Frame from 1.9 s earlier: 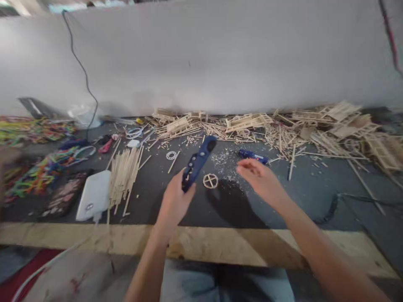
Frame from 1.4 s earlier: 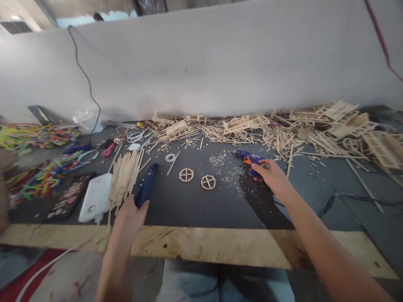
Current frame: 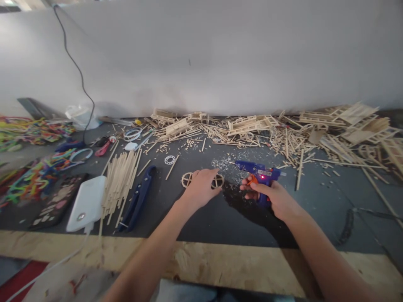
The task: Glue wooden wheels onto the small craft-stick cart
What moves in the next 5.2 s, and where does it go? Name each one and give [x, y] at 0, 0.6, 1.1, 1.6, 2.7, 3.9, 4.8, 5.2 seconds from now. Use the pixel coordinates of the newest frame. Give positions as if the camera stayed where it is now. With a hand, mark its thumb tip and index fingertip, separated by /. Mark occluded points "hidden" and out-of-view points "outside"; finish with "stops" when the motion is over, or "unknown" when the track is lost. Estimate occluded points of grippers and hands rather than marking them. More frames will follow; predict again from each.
blue hot glue gun: [261, 175] [256, 176] [256, 178] [256, 178] [252, 183] [252, 184] [254, 175] [256, 176]
wooden spoked wheel: [217, 180] [232, 183] [231, 184] [231, 186] [218, 168] [218, 168] [203, 160] [197, 157]
left hand: [222, 188]/[219, 170] [234, 189]/[230, 175] [232, 184]/[231, 185] [232, 183]/[236, 185] [215, 171]/[216, 173] [215, 172]/[216, 174] [201, 163]/[202, 166] [194, 160]/[196, 162]
right hand: [250, 183]/[248, 179] [240, 185]/[244, 181] [240, 188]/[243, 185] [240, 188]/[243, 186] [240, 190]/[244, 198] [240, 191]/[244, 198] [260, 180]/[256, 180] [258, 186]/[257, 182]

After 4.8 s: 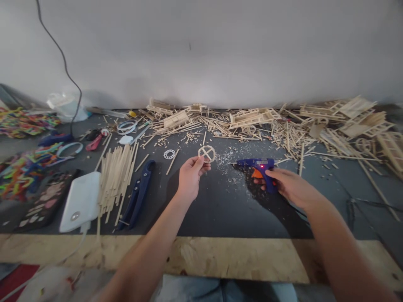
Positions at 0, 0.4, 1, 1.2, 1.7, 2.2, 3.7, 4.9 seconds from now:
blue hot glue gun: [259, 169] [260, 169] [280, 160] [284, 155] [275, 159] [259, 167] [255, 171] [258, 168]
wooden spoked wheel: [207, 154] [200, 151] [215, 187] stops
wooden axle stick: [173, 162] [173, 162] [173, 162] [173, 162] [176, 160] [192, 157] [210, 162] [203, 163]
left hand: [204, 157]/[205, 160] [197, 153]/[198, 156] [214, 185]/[213, 185] [213, 178]/[210, 178] [175, 164]/[178, 159] [186, 159]/[194, 157] [202, 165]/[211, 162] [208, 164]/[212, 162]
right hand: [264, 173]/[260, 174] [262, 179]/[260, 176] [266, 167]/[266, 163] [269, 163]/[269, 161] [261, 166]/[260, 163] [248, 174]/[248, 175] [243, 180]/[247, 184] [276, 159]/[279, 157]

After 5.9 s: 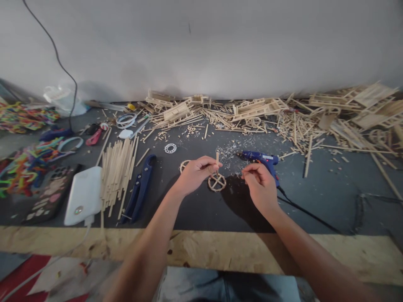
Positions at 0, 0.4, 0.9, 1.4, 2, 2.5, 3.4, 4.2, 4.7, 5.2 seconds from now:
wooden spoked wheel: [217, 182] [217, 182] [217, 182] [217, 182] [217, 182] [217, 182] [231, 175] [229, 176] [228, 174] [217, 171]
wooden axle stick: [218, 164] [218, 166] [218, 166] [219, 167] [218, 168] [216, 165] [213, 159] stops
right hand: [245, 174]/[245, 171] [245, 174]/[245, 172] [244, 174]/[244, 171] [238, 176]/[238, 171] [218, 196]/[221, 170] [220, 189]/[221, 175] [232, 183]/[236, 166] [231, 183]/[235, 168] [230, 182]/[233, 166] [238, 175]/[241, 164]

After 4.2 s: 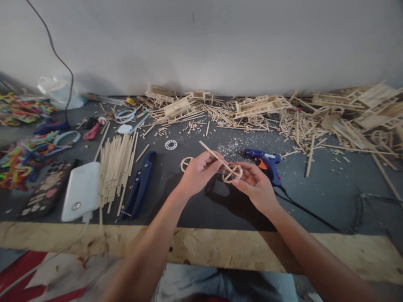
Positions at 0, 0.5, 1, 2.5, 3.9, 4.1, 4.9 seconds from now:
wooden spoked wheel: [232, 174] [230, 172] [219, 169] [219, 170] stops
craft-stick cart body: [178, 107] [178, 107] [178, 107] [178, 107] [179, 106] [179, 105] [202, 126]
left hand: [223, 162]/[224, 162] [221, 162]/[223, 160] [218, 161]/[222, 161] [218, 163]/[224, 165] [179, 115]/[175, 105] [177, 113]/[176, 106] [198, 125]/[198, 123]
right hand: [234, 181]/[238, 166] [233, 180]/[235, 164] [241, 173]/[244, 162] [240, 174]/[244, 165] [244, 171]/[246, 162] [243, 171]/[244, 161] [249, 169]/[249, 164]

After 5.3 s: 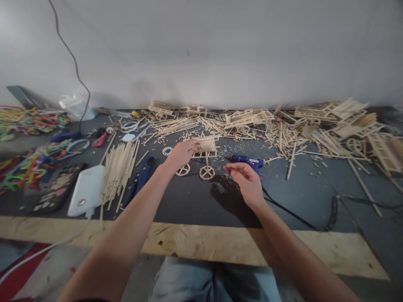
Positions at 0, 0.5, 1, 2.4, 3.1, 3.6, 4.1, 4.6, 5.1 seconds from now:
blue hot glue gun: [249, 163] [249, 163] [251, 162] [246, 170] [249, 171] [251, 172] [252, 180] [248, 183] [248, 184]
wooden spoked wheel: [183, 169] [182, 168] [185, 175] [219, 178] [223, 185] [219, 179] [211, 173] stops
left hand: [198, 147]/[202, 146] [188, 172]/[183, 160] [190, 173]/[188, 168] [218, 180]/[217, 180] [215, 188]/[223, 180] [217, 182]/[219, 183] [210, 172]/[211, 173] [208, 172]/[208, 176] [209, 172]/[208, 176]
right hand: [231, 170]/[232, 167] [263, 159]/[264, 157] [254, 171]/[261, 168] [230, 181]/[233, 176] [232, 182]/[234, 178] [236, 179]/[237, 176] [237, 185]/[241, 190] [236, 190]/[240, 195] [236, 190]/[243, 198]

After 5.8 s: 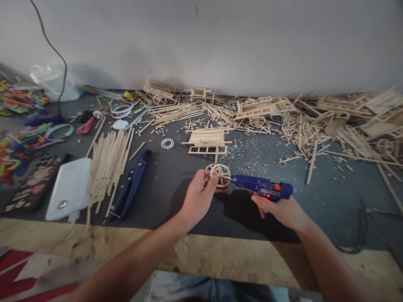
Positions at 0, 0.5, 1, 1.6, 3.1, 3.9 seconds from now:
blue hot glue gun: [263, 188] [282, 177] [286, 167] hidden [268, 159] [289, 160]
wooden spoked wheel: [220, 175] [221, 179] [185, 159] [187, 158] [189, 157] [190, 156]
left hand: [218, 174]/[217, 178] [218, 180]/[215, 182] [180, 160]/[180, 163] [184, 156]/[184, 160] [186, 156]/[187, 160] [187, 157]/[188, 159]
right hand: [251, 197]/[259, 208] [266, 185]/[267, 190] [270, 170]/[266, 170] unknown

